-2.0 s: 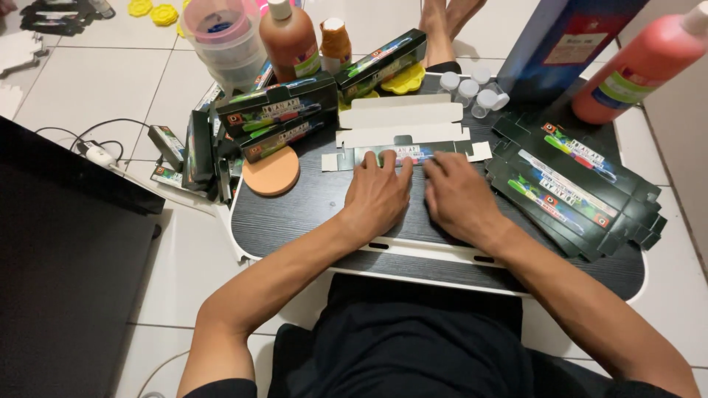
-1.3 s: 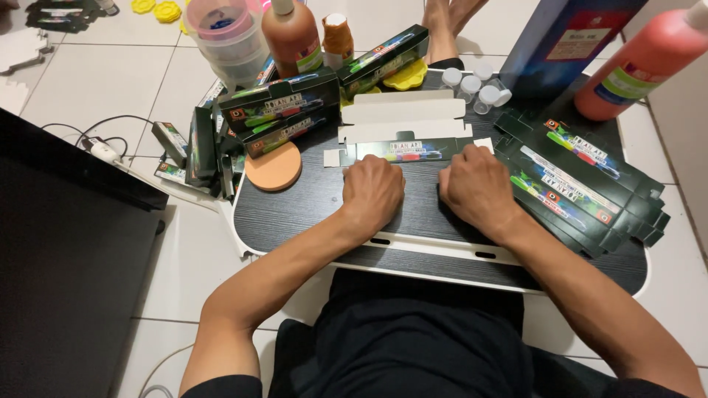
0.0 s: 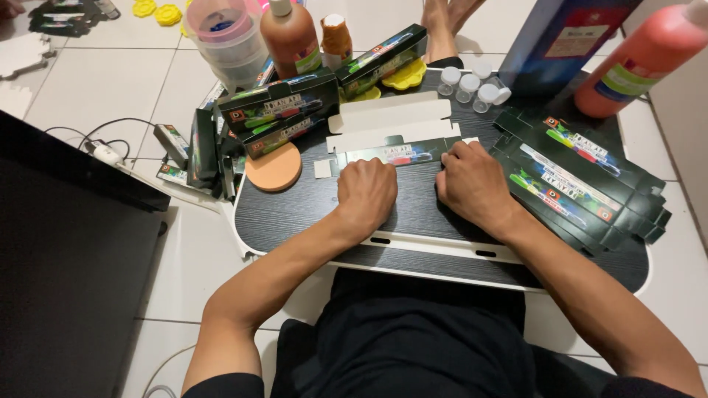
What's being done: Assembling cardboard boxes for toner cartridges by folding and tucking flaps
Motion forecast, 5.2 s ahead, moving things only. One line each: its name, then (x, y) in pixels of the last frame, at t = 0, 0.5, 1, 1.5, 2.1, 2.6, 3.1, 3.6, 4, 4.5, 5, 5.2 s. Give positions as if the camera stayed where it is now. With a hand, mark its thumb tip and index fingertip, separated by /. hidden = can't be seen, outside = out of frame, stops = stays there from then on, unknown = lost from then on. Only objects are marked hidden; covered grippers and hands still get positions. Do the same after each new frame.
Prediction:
dark green and white cardboard box blank: (394, 135) (394, 135) (396, 132) (394, 132) (400, 130) (392, 131) (398, 125) (400, 128) (397, 134) (402, 131) (448, 100) (438, 110)
left hand: (382, 176)/(380, 186) (368, 169)/(368, 179) (407, 164)/(388, 155) (380, 173)/(355, 163) (404, 162)/(399, 130) (409, 157)/(413, 134) (414, 159)/(416, 140) (421, 161)/(409, 164) (420, 158)/(409, 166) (423, 159)/(412, 163) (416, 141)/(417, 134) (394, 129)/(397, 126)
right hand: (445, 171)/(446, 166) (447, 170)/(453, 167) (441, 174)/(437, 154) (446, 168)/(453, 170) (444, 163)/(448, 126) (453, 145)/(456, 144) (457, 149)/(460, 146) (458, 153)/(460, 151) (458, 153)/(461, 150) (464, 144)/(465, 142) (491, 121)/(529, 87) (465, 136)/(487, 89)

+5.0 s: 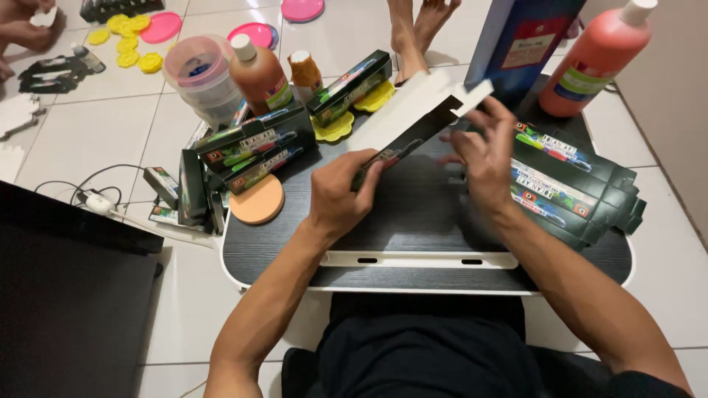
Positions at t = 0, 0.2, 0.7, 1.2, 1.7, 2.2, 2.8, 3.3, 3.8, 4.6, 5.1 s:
dark green and white cardboard box blank: (407, 122) (400, 131) (410, 145) (411, 151) (414, 143) (415, 153) (416, 158) (422, 145) (437, 146) (446, 143) (426, 171)
left hand: (383, 163)/(383, 156) (361, 154)/(364, 150) (381, 154)/(361, 136) (388, 147)/(370, 150) (384, 139)/(383, 133) (408, 153)/(402, 138) (408, 163)/(412, 142) (433, 184)/(415, 119) (441, 165)/(435, 155) (412, 186)/(409, 182) (404, 192)/(402, 190)
right hand: (453, 135)/(485, 99) (431, 152)/(448, 105) (424, 144)/(449, 127) (424, 148)/(442, 131) (425, 137)/(437, 136) (411, 152)/(421, 152) (418, 156)/(426, 141) (419, 142)/(409, 126) (441, 111)/(428, 122) (451, 116)/(454, 117) (451, 117)/(455, 117)

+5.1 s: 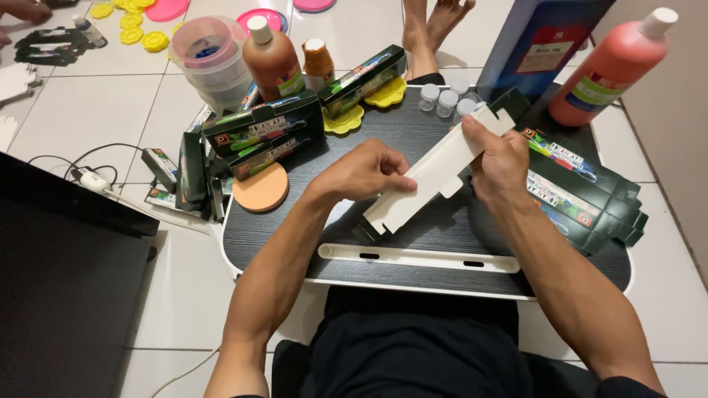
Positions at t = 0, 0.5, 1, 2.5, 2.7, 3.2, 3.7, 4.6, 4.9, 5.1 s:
dark green and white cardboard box blank: (436, 171) (436, 171) (447, 164) (424, 151) (424, 147) (423, 143) (424, 146) (425, 148) (427, 153) (429, 155)
left hand: (413, 191)/(411, 189) (413, 187)/(408, 182) (403, 192)/(401, 183) (431, 149)/(423, 148) (403, 127)/(417, 130) (404, 139)/(382, 114) (399, 140)/(403, 118) (417, 141)/(403, 127) (436, 161)/(421, 130) (430, 155)/(422, 134)
right hand: (465, 118)/(469, 118) (474, 108)/(465, 121) (507, 97)/(489, 107) (437, 144)/(445, 140) (443, 138)/(450, 132) (457, 132)/(462, 129) (459, 136)/(459, 128) (463, 132)/(463, 131) (442, 140)/(449, 140) (437, 142)/(445, 141)

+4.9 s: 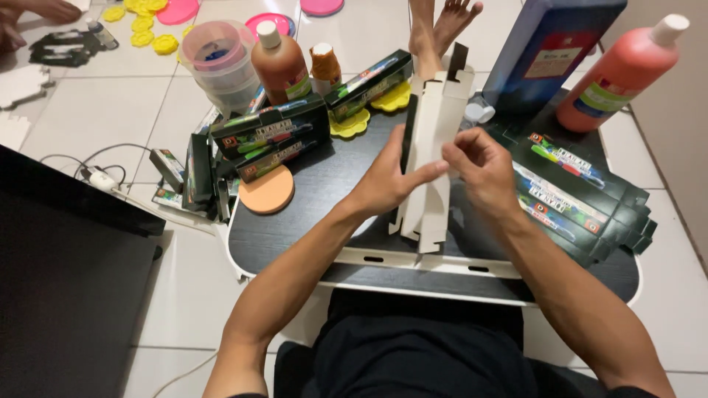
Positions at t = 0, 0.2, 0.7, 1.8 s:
left hand: (441, 165)/(426, 134) (435, 159)/(427, 138) (433, 168)/(439, 142) (418, 142)/(416, 132)
right hand: (447, 144)/(454, 144) (442, 146)/(450, 145) (441, 147)/(447, 149) (459, 140)/(464, 133)

